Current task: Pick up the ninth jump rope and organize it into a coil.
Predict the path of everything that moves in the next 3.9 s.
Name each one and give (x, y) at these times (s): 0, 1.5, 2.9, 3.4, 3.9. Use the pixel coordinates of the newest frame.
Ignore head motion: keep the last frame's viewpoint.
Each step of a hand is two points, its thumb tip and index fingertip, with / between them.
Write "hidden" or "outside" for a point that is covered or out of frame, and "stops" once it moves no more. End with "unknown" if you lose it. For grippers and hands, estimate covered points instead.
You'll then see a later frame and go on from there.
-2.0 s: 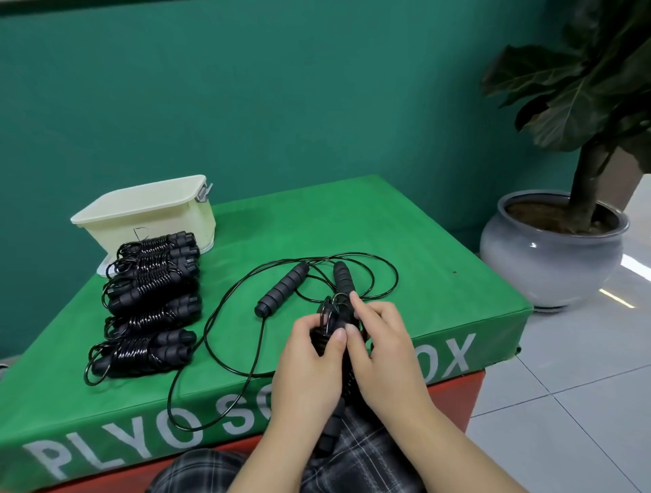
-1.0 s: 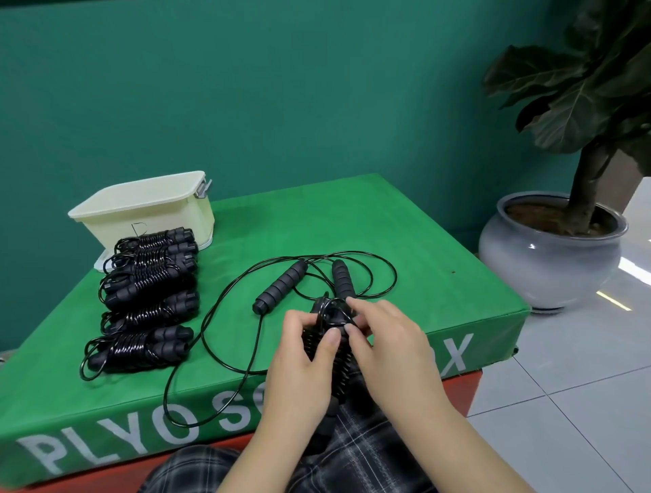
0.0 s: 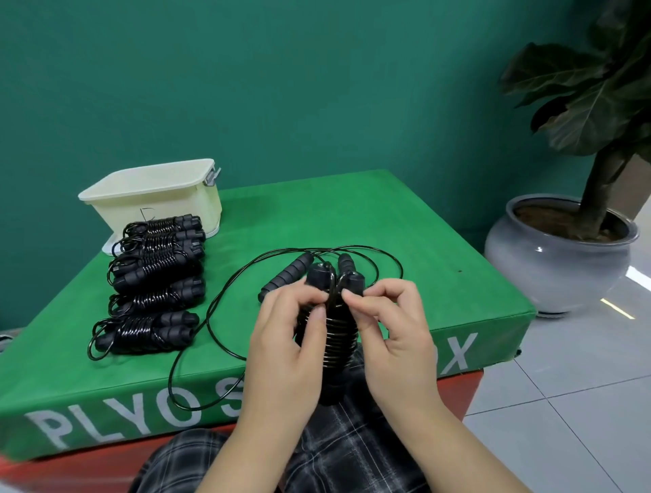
black jump rope with foam handles: (334, 330) (317, 325) (298, 305) (297, 315) (279, 303)
left hand: (326, 308)/(335, 291) (281, 306)/(292, 301) (286, 325)/(261, 365) (274, 291)/(273, 318) (271, 306)/(246, 347)
right hand: (351, 301)/(339, 293) (301, 342)/(308, 298) (277, 338)/(304, 285) (270, 343)/(310, 289) (267, 328)/(296, 288)

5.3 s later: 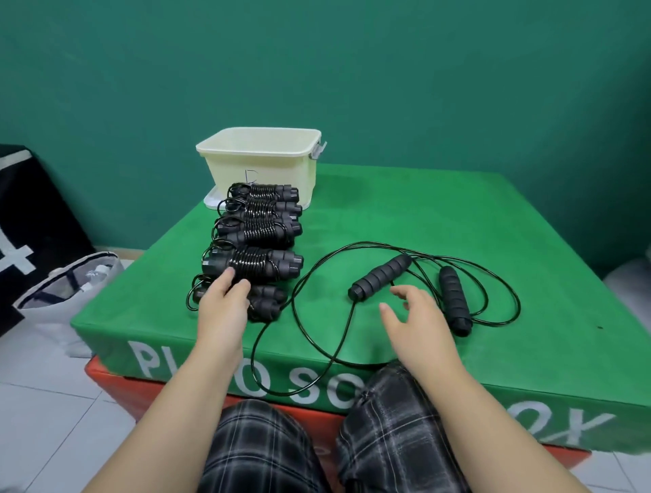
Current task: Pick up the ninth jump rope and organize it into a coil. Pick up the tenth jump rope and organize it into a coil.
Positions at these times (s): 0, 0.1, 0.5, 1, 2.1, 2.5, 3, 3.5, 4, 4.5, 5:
black jump rope with foam handles: (397, 280) (397, 280) (410, 286) (420, 293) (419, 317) (427, 334) (420, 319) (447, 313) (449, 335) (436, 342) (554, 293)
left hand: (244, 281)/(233, 264) (258, 288)/(259, 268) (364, 302)/(361, 281) (405, 310)/(389, 285) (426, 310)/(401, 278) (462, 334)/(419, 273) (472, 321)/(430, 288) (459, 312)/(444, 281) (466, 295)/(415, 258) (465, 265)/(443, 281) (606, 359)/(561, 215)
right hand: (382, 301)/(390, 283) (403, 299)/(408, 285) (458, 307)/(472, 286) (449, 308)/(457, 288) (387, 373)/(428, 287) (397, 387)/(417, 336) (397, 356)/(453, 298) (397, 327)/(435, 299) (404, 363)/(439, 318) (398, 378)/(425, 343) (601, 327)/(604, 281)

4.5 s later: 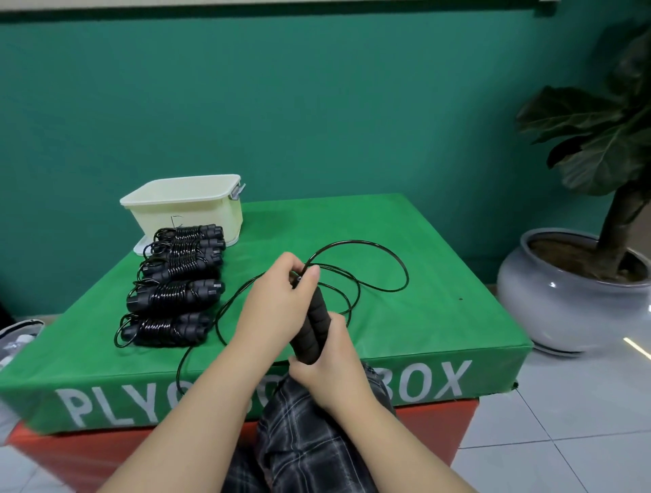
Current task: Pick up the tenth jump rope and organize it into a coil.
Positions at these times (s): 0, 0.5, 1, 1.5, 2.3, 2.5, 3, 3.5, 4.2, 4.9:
black jump rope with foam handles: (310, 323) (362, 270) (435, 231) (452, 261) (405, 284) (402, 286) (426, 239) (370, 286) (315, 322) (330, 314)
left hand: (315, 262)/(305, 277) (356, 297)/(348, 220) (277, 169)/(286, 173) (213, 308)/(219, 299) (266, 359)/(261, 357) (268, 358)/(267, 357) (297, 233)/(284, 234) (305, 250)/(291, 226) (307, 265)/(317, 277) (330, 253)/(329, 275)
right hand: (291, 359)/(308, 328) (388, 286)/(384, 256) (457, 268)/(466, 242) (454, 303)/(477, 291) (403, 321)/(417, 308) (399, 324)/(412, 309) (409, 276)/(424, 261) (354, 325)/(367, 308) (293, 358)/(310, 329) (305, 355)/(325, 328)

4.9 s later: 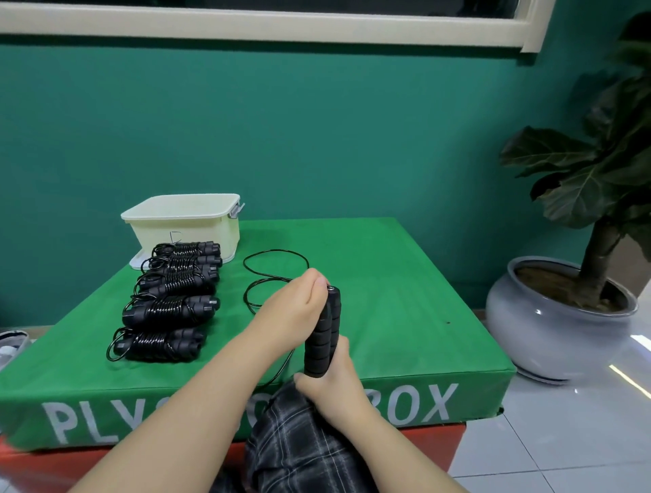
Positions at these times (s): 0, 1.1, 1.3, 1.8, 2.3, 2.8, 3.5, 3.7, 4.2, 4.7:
black jump rope with foam handles: (322, 333) (286, 354) (281, 353) (314, 339) (357, 330) (358, 335) (352, 359) (343, 360) (312, 381) (293, 337)
left hand: (325, 275)/(323, 295) (285, 295)/(251, 318) (274, 299)/(230, 318) (272, 308)/(275, 334) (321, 361)/(325, 335) (332, 379)/(339, 355) (283, 373)/(281, 371) (296, 345)/(263, 353) (312, 313)/(307, 326) (304, 346)/(304, 361)
right hand: (297, 373)/(318, 347) (295, 387)/(293, 359) (293, 385)/(289, 358) (302, 378)/(312, 350) (328, 345)/(325, 350) (322, 356)/(332, 356) (337, 383)/(337, 360) (340, 387)/(335, 356) (361, 418)/(341, 370) (316, 351)/(324, 332)

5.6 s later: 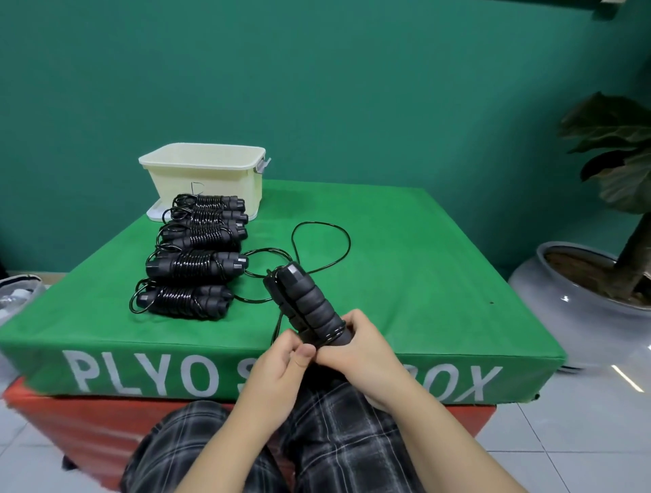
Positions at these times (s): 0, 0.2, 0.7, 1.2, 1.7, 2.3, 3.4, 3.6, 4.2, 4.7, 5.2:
black jump rope with foam handles: (310, 307) (308, 310) (309, 310) (317, 318) (318, 315) (323, 312) (331, 314) (332, 312) (324, 314) (315, 321) (327, 316)
left hand: (310, 345)/(302, 361) (310, 346)/(300, 350) (308, 344)/(316, 343) (306, 342)/(311, 375) (306, 345)/(322, 334) (312, 329)/(318, 328) (313, 337)/(330, 336) (313, 337)/(317, 361) (323, 342)/(328, 358) (320, 339)/(321, 355) (325, 350)/(347, 338)
right hand: (309, 356)/(327, 332) (306, 363)/(325, 336) (311, 361)/(316, 336) (314, 331)/(331, 314) (316, 337)/(344, 291) (345, 325)/(333, 324) (327, 333)/(349, 297) (329, 333)/(350, 298) (357, 323)/(350, 317) (332, 341)/(332, 303) (323, 350)/(345, 288)

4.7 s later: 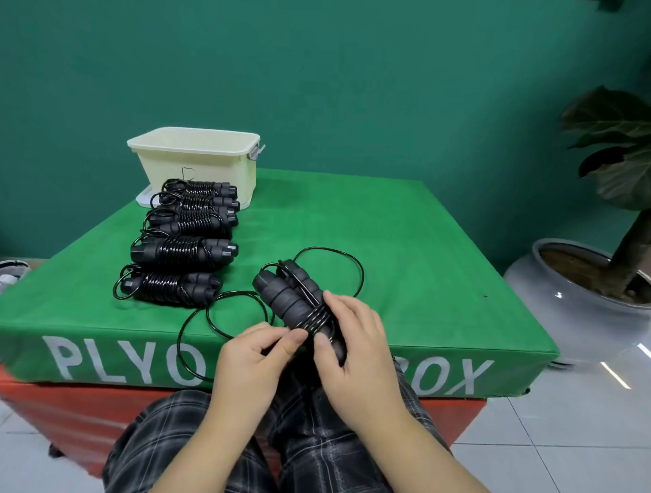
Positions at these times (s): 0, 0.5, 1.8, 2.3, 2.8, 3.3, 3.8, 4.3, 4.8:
black jump rope with foam handles: (303, 309) (316, 305) (311, 309) (311, 305) (317, 304) (306, 311) (294, 308) (299, 305) (300, 314)
left hand: (307, 328)/(308, 344) (312, 339)/(335, 327) (300, 328)/(306, 352) (301, 330)/(308, 339) (289, 324)/(298, 327) (297, 335)/(309, 333) (283, 318)/(290, 364) (281, 318)/(291, 315) (295, 335)/(299, 340)
right hand: (319, 330)/(321, 292) (310, 339)/(336, 277) (332, 319)/(331, 292) (296, 342)/(330, 287) (306, 338)/(326, 294) (323, 327)/(318, 310) (327, 317)/(316, 287) (282, 352)/(304, 280) (291, 350)/(315, 293)

